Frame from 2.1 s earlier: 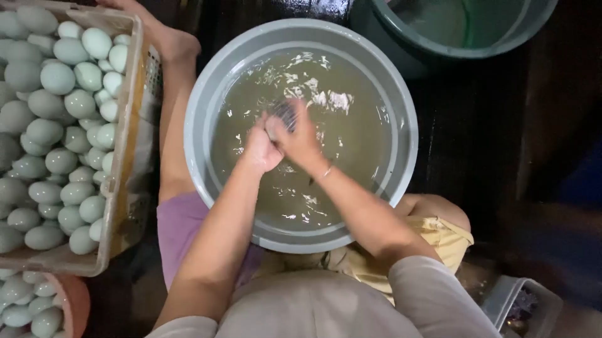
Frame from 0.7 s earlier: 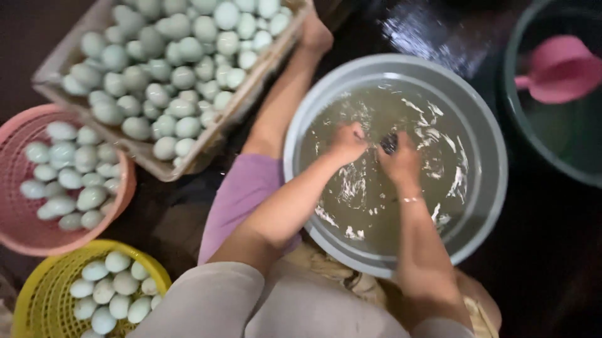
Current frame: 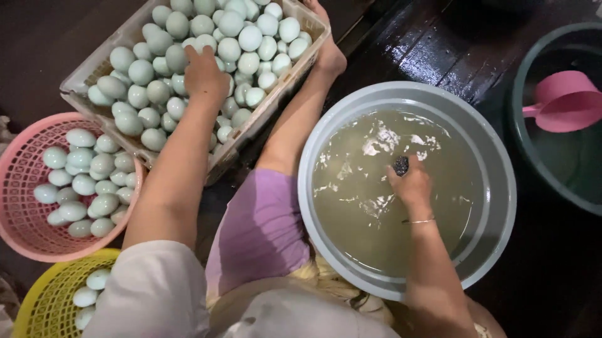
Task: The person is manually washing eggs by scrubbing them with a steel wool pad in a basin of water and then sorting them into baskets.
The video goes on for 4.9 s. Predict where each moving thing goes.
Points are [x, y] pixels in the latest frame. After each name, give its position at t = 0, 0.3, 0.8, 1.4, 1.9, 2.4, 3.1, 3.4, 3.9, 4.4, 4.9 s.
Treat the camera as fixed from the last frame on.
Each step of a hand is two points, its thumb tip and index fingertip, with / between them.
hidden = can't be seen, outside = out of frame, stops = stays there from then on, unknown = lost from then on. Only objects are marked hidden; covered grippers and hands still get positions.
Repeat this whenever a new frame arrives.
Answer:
steel wool pad: [401, 165] [402, 167] [402, 166] [403, 166] [404, 165] [405, 166] [407, 175] [409, 175] [407, 175] [409, 168] [402, 170]
pale blue-green egg: [205, 44] [205, 45] [205, 59] stops
pale blue-green egg: hidden hidden [198, 68] [198, 68] [199, 69] [97, 101] [39, 202] [44, 202] [38, 202] hidden hidden
pale blue-green egg: [229, 50] [229, 50] [229, 50] [229, 50] [227, 64] [105, 102] [63, 199] [75, 193] [66, 190] hidden hidden
left hand: [218, 76]/[209, 56] [220, 78]/[208, 56] [220, 80]/[208, 58] [213, 79]/[216, 70] [237, 68]/[212, 67] [138, 99]/[121, 92] [99, 193]/[72, 189] [105, 189]/[81, 186] [107, 190]/[74, 178] [149, 137]/[147, 136] [358, 224]/[359, 219]
right hand: [388, 168]/[405, 160] [391, 171]/[406, 164] [389, 167]/[405, 165] [390, 168]/[402, 162] [393, 168]/[405, 166] [393, 169]/[406, 159] [395, 177]/[411, 173] [398, 178]/[413, 167] [395, 177]/[410, 170] [395, 172]/[412, 160] [388, 177]/[400, 170]

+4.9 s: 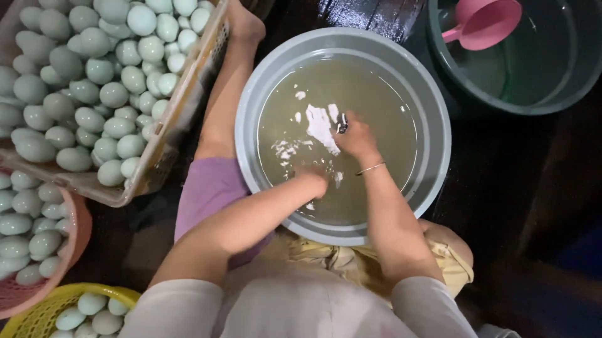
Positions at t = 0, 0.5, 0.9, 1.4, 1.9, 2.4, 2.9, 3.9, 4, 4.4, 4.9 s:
steel wool pad: [343, 123] [336, 125] [355, 115] [337, 113] [350, 105] [344, 107] [331, 114] [351, 104] [339, 111] [340, 110] [349, 110]
pale blue-green egg: hidden hidden [329, 158] [320, 124] [326, 123] [325, 124] stops
left hand: [321, 188]/[322, 183] [332, 210]/[320, 207] [339, 142]/[337, 153] [327, 99]/[329, 109] [324, 106]/[326, 111] [325, 106]/[327, 111] [322, 105]/[327, 108] [327, 107]/[328, 109] [323, 107]/[323, 110] [324, 109]/[323, 108] [328, 109]/[329, 111]
right hand: [332, 133]/[342, 123] [334, 133]/[341, 119] [344, 126]/[361, 105] [322, 113]/[339, 101] [334, 99]/[351, 90] [330, 106]/[346, 92] [316, 119]/[335, 98] [340, 102]/[353, 92] [328, 113]/[344, 97] [326, 110]/[344, 95] [334, 107]/[355, 95]

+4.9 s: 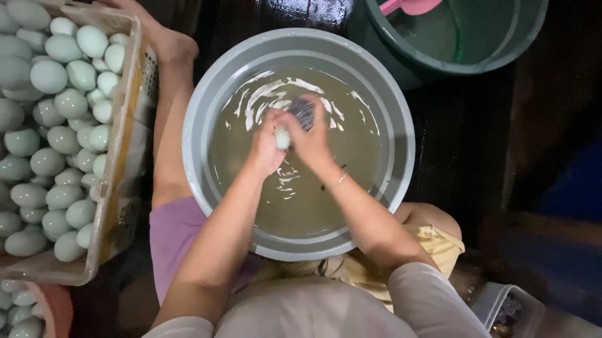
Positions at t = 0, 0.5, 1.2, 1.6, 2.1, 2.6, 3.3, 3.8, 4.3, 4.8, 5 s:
steel wool pad: [302, 113] [312, 113] [294, 113] [300, 107] [283, 121] [302, 105] [296, 113] [309, 114] [303, 108] [292, 113] [298, 113]
pale blue-green egg: [282, 137] [278, 125] [280, 133] stops
left hand: [281, 116]/[283, 118] [274, 104]/[275, 115] [269, 111]/[278, 119] [274, 113]/[278, 120] [275, 109]/[278, 118] [278, 108]/[283, 117] [277, 107]/[284, 117] [269, 102]/[291, 115] [279, 110]/[289, 117] [270, 106]/[283, 115] [264, 106]/[282, 118]
right hand: [286, 114]/[305, 95] [306, 125]/[316, 103] [278, 116]/[287, 100] [286, 107]/[297, 94] [269, 128]/[282, 103] [290, 109]/[303, 91] [284, 116]/[299, 95] [306, 127]/[314, 100] [287, 109]/[295, 97] [278, 116]/[288, 96] [285, 115]/[296, 96]

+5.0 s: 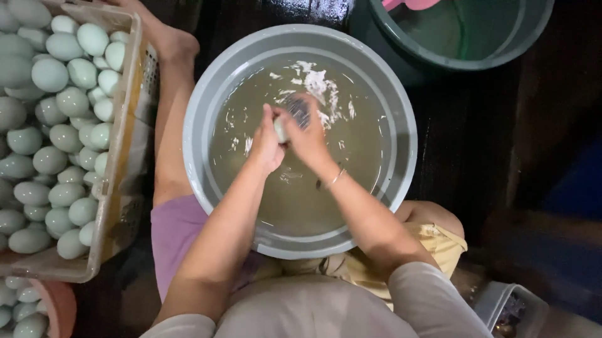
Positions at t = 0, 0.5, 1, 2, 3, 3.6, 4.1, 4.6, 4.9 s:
steel wool pad: [298, 112] [298, 106] [314, 113] [293, 113] [287, 117] [294, 114] [296, 110] [284, 122] [285, 120]
left hand: [264, 105]/[282, 117] [268, 104]/[283, 117] [269, 101]/[284, 118] [276, 112]/[278, 119] [271, 107]/[281, 114] [266, 109]/[271, 115] [275, 110]/[281, 115] stops
right hand: [285, 115]/[296, 95] [283, 109]/[294, 91] [308, 121]/[316, 103] [279, 116]/[290, 97] [272, 126]/[285, 102] [282, 113]/[294, 94] [283, 110]/[296, 94] [268, 127]/[285, 103] [270, 124]/[287, 98]

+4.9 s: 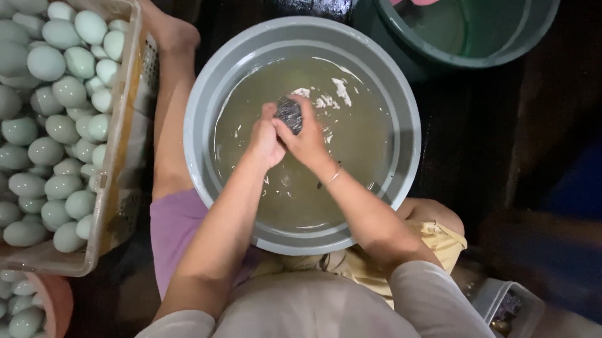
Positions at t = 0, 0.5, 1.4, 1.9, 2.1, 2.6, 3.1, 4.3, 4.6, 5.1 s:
steel wool pad: [289, 114] [304, 98] [287, 110] [301, 101] [292, 111] [300, 104] [313, 98] [299, 105] [293, 112] [306, 101]
left hand: [278, 105]/[279, 111] [284, 108]/[286, 113] [269, 94]/[281, 109] [279, 104]/[288, 117] [280, 103]/[288, 115] [281, 104]/[290, 115] [277, 101]/[274, 110] [280, 102]/[285, 112] [281, 105]/[288, 113] [284, 106]/[289, 112]
right hand: [273, 118]/[292, 91] [289, 101]/[302, 88] [279, 106]/[289, 94] [286, 102]/[294, 93] [278, 114]/[288, 96] [288, 105]/[298, 93] [295, 105]/[317, 81] [298, 99]/[309, 90] [278, 116]/[293, 96] [293, 103]/[305, 89]

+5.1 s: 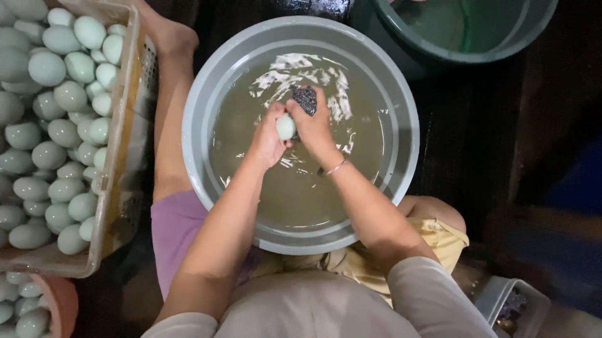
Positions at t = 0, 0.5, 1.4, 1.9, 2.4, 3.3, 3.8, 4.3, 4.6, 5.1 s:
steel wool pad: [304, 100] [284, 115] [290, 112] [302, 98] [303, 106] [293, 105] [279, 120] [300, 100] [300, 99] [294, 106]
pale blue-green egg: [285, 127] hidden hidden [282, 127] [273, 121] [280, 125] [280, 124] [280, 123] [282, 123] [282, 129]
left hand: [282, 106]/[287, 113] [274, 103]/[282, 109] [276, 103]/[285, 109] [280, 104]/[283, 114] [264, 107]/[276, 115] [280, 102]/[287, 112] [275, 103]/[280, 113] [277, 103]/[284, 112] [277, 102]/[287, 111] [284, 106]/[288, 113]
right hand: [290, 103]/[302, 89] [270, 122]/[284, 97] [274, 120]/[291, 92] [287, 102]/[301, 86] [286, 109]/[298, 92] [282, 105]/[293, 85] [267, 132]/[276, 105] [290, 105]/[298, 85] [287, 102]/[300, 84] [280, 113]/[293, 90]

